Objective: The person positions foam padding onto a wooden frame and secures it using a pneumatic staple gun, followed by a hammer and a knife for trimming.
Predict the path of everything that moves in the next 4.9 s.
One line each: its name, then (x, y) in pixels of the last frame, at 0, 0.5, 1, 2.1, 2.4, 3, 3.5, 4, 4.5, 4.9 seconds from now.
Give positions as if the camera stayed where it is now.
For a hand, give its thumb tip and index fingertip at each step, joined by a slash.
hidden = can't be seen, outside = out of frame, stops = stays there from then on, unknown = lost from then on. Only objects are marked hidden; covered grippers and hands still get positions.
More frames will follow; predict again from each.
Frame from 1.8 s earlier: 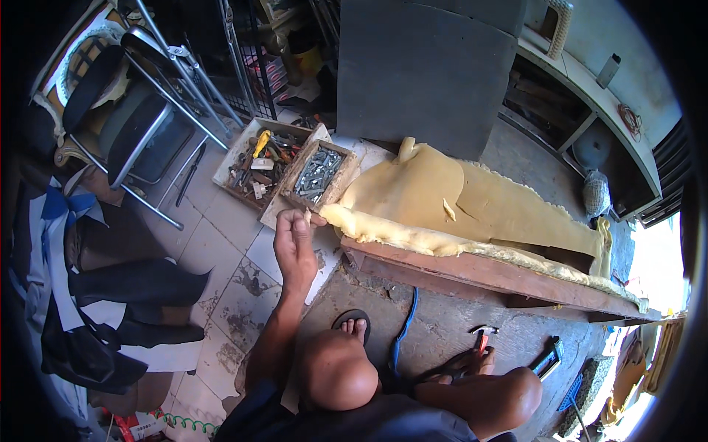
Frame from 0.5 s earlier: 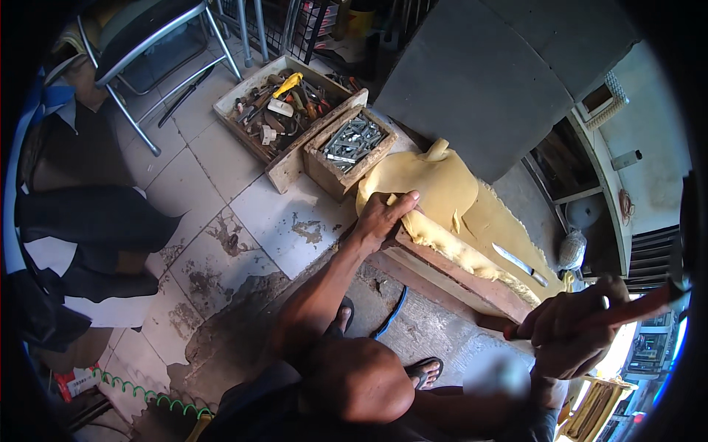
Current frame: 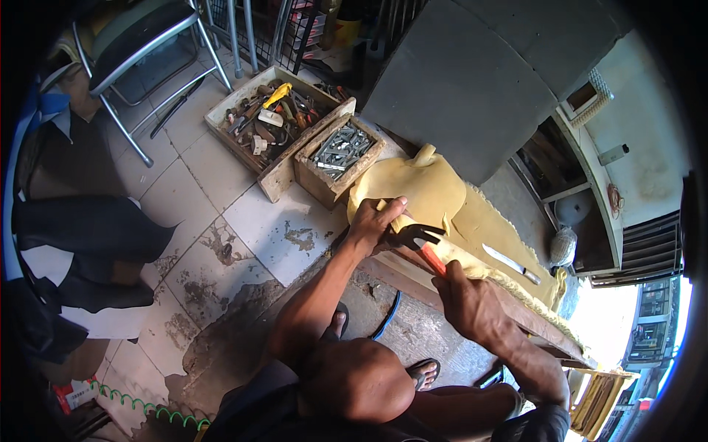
claw hammer with orange handle: (429, 254) (434, 258) (460, 355) (486, 361) stops
blue pneumatic staple gun: (492, 377) (492, 377) (492, 377) (534, 394) (585, 375) (584, 367) (580, 368) stops
yellow foam sheet: (465, 227) (468, 228) (546, 282) (541, 295) (541, 295) (539, 293) (537, 291) (541, 295) stops
long wooden frame: (487, 301) (494, 314) (458, 305) (459, 310) (451, 317) stops
left hand: (406, 204)/(408, 206) (398, 209)/(400, 208) (456, 248)/(459, 222) (554, 355)/(570, 348) stops
right hand: (449, 280)/(462, 275) (446, 286)/(458, 280) (454, 359)/(451, 366) (525, 395)/(520, 396) (576, 378)/(572, 380) (578, 369)/(572, 373) (573, 369)/(569, 371) (568, 371)/(566, 370) stops

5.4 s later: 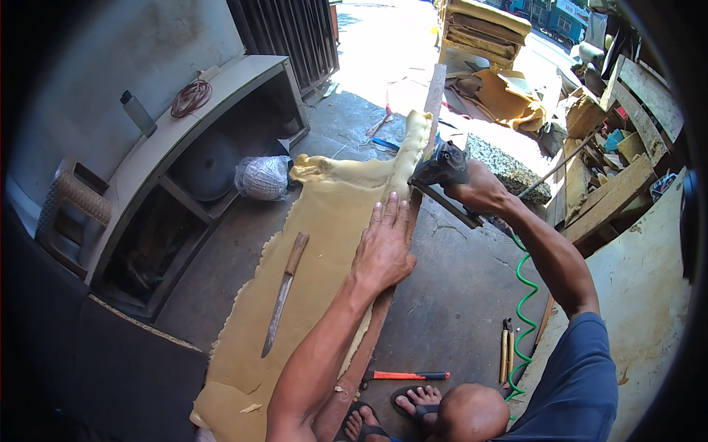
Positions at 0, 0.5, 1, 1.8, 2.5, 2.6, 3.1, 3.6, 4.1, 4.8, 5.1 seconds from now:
blue pneumatic staple gun: (445, 172) (444, 186) (443, 199) (437, 222) (435, 233) (434, 233) (431, 253) (430, 272) (424, 263) (432, 285) (431, 293)
yellow foam sheet: (312, 271) (315, 272) (316, 273) (316, 276) (316, 280) (314, 283) (312, 286) (308, 295) (315, 293) (310, 302) (311, 301)
long wooden frame: (383, 301) (382, 308) (378, 311) (387, 296) (397, 280) (393, 285) (399, 289) (393, 303) (389, 306) (393, 317) (391, 322)
left hand: (409, 252)/(401, 199) (407, 259)/(397, 205) (403, 275)/(393, 219) unknown
right hand: (451, 187)/(447, 183) (451, 202)/(451, 197) (452, 217)/(439, 210) (448, 238)/(434, 225) (440, 255)/(434, 247) (441, 255)/(439, 251) (440, 275)/(440, 268) (438, 292)/(434, 282) (431, 287)/(437, 282) (440, 307)/(426, 292) (438, 315)/(425, 301)

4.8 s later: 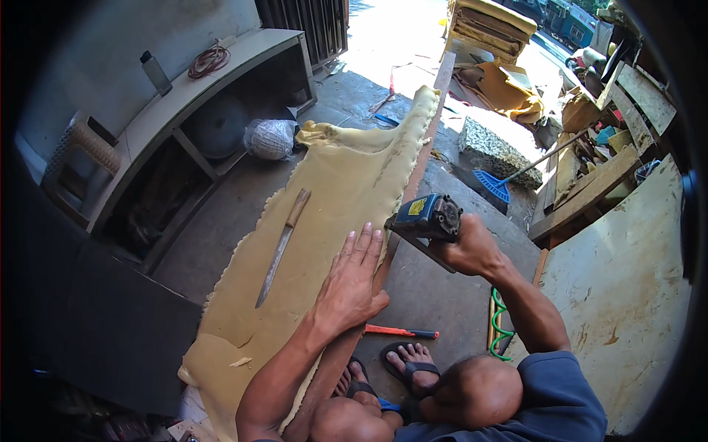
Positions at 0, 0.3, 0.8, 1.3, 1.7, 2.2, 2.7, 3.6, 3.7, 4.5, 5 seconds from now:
blue pneumatic staple gun: (427, 221) (426, 230) (428, 241) (416, 246) (422, 266) (423, 268) (432, 286) (418, 286) (417, 286) (413, 262) (431, 231)
yellow foam sheet: (313, 235) (315, 233) (308, 235) (299, 244) (304, 243) (303, 249) (306, 251) (296, 266) (297, 265) (309, 243) (313, 230)
long wooden frame: (389, 254) (388, 257) (385, 261) (366, 286) (376, 285) (375, 294) (377, 294) (370, 308) (367, 308) (384, 238) (379, 266)
left hand: (379, 291)/(374, 231) (382, 289)/(373, 231) (375, 263)/(364, 228) (351, 278)/(347, 245) (363, 293)/(354, 252) (354, 316)/(343, 268) (357, 316)/(350, 269) (352, 345)/(337, 300) (359, 353)/(343, 301) (361, 310)/(355, 265) (351, 277)/(355, 243)
right hand: (435, 241)/(421, 229) (432, 250)/(421, 237) (427, 263)/(418, 245) (419, 265)/(412, 253) (424, 287)/(421, 276) (427, 290)/(417, 275) (426, 308)/(422, 293) (421, 305)/(410, 291) (421, 309)/(411, 294) (408, 285)/(401, 269) (433, 253)/(425, 241)

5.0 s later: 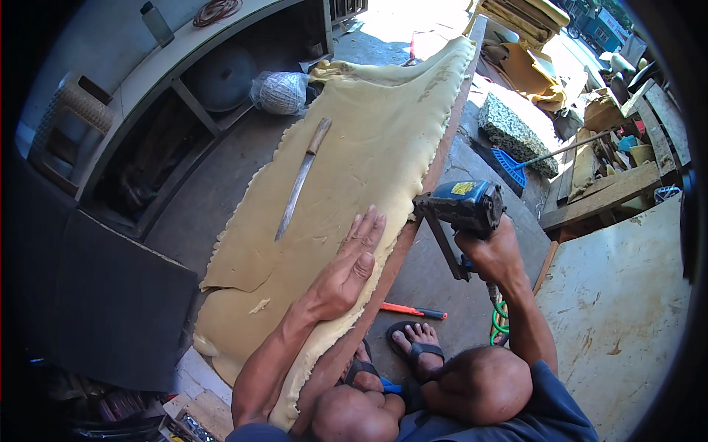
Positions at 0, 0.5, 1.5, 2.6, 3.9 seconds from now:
blue pneumatic staple gun: (461, 212) (447, 237) (442, 252) (428, 288) (436, 258)
yellow foam sheet: (330, 199) (327, 199) (321, 198) (321, 211) (328, 200)
long wooden frame: (403, 245) (398, 253) (390, 269) (398, 253) (386, 279)
right hand: (462, 236)/(453, 222) (451, 261)/(444, 242) (443, 281)/(441, 269) (425, 311)/(421, 294) (437, 284)/(430, 264)

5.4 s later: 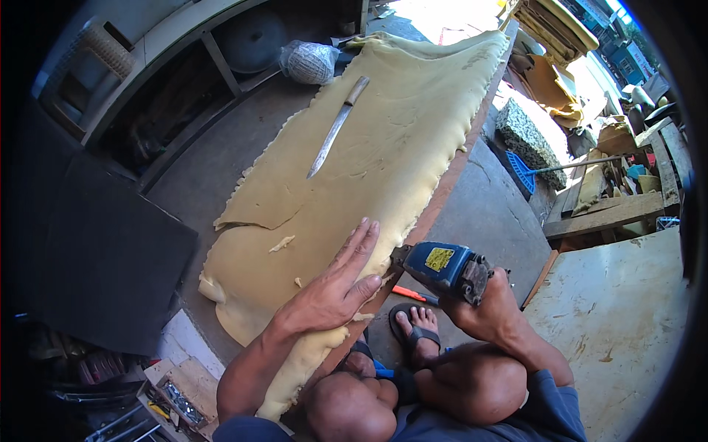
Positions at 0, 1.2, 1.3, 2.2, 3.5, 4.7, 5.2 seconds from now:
blue pneumatic staple gun: (445, 271) (480, 192) (485, 200) (468, 213) (460, 250) (474, 281) (483, 283)
yellow foam sheet: (352, 175) (372, 143) (373, 144) (362, 149) (357, 157) (385, 132) (402, 127)
long wooden frame: (420, 227) (423, 211) (430, 213) (434, 178) (436, 200) (451, 158) (456, 168)
left hand: (379, 282)/(374, 227) (402, 240)/(384, 182) (406, 240)/(395, 183) (405, 244)/(391, 183) (419, 283)/(394, 188) (425, 210)/(424, 185) (414, 233)/(390, 148)
right hand: (445, 299)/(438, 278) (478, 221)/(469, 205) (482, 229)/(474, 212) (466, 237)/(462, 222) (463, 279)/(458, 260) (467, 299)/(478, 289) (455, 241)/(455, 229)

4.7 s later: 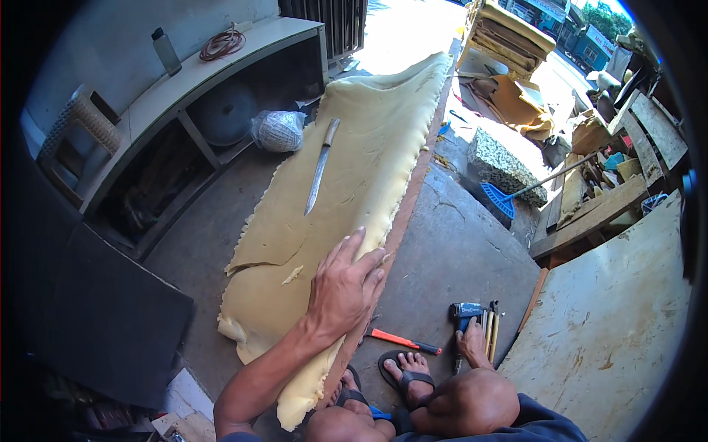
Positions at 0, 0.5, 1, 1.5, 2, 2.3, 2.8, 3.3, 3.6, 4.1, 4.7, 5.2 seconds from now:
long knife with wooden handle: (322, 164) (322, 164) (322, 164) (322, 164) (322, 164) (322, 164) (374, 164) (451, 140) (522, 233) (521, 262) stops
yellow foam sheet: (337, 208) (348, 204) (373, 231) (395, 238) (394, 234) (386, 237) (381, 229) (387, 219) (402, 223) (394, 222) (371, 237) (367, 235)
long wooden frame: (403, 221) (404, 232) (470, 224) (496, 121) (490, 100) (482, 108) (471, 96) (480, 96) (493, 104) (502, 109) (506, 146) (502, 136)
left hand: (383, 274)/(380, 251) (370, 298)/(338, 225) (450, 341)/(430, 273) (409, 292)/(402, 263) (342, 275)/(325, 265) (341, 276)/(324, 267) (344, 283)/(328, 271) (341, 287)/(326, 272) (340, 282)/(324, 270) (326, 269)/(310, 258) (314, 316)/(297, 294) (319, 246)/(302, 238)
right hand: (460, 339)/(472, 327) (429, 292)/(431, 279) (460, 259)/(441, 256) (465, 292)/(437, 283) (454, 304)/(442, 315) (439, 238)/(442, 246) (373, 161)/(368, 159) (458, 156)/(461, 153) (523, 250)/(527, 249) (465, 244)/(455, 261) (392, 321)/(394, 336) (397, 309)/(395, 319)

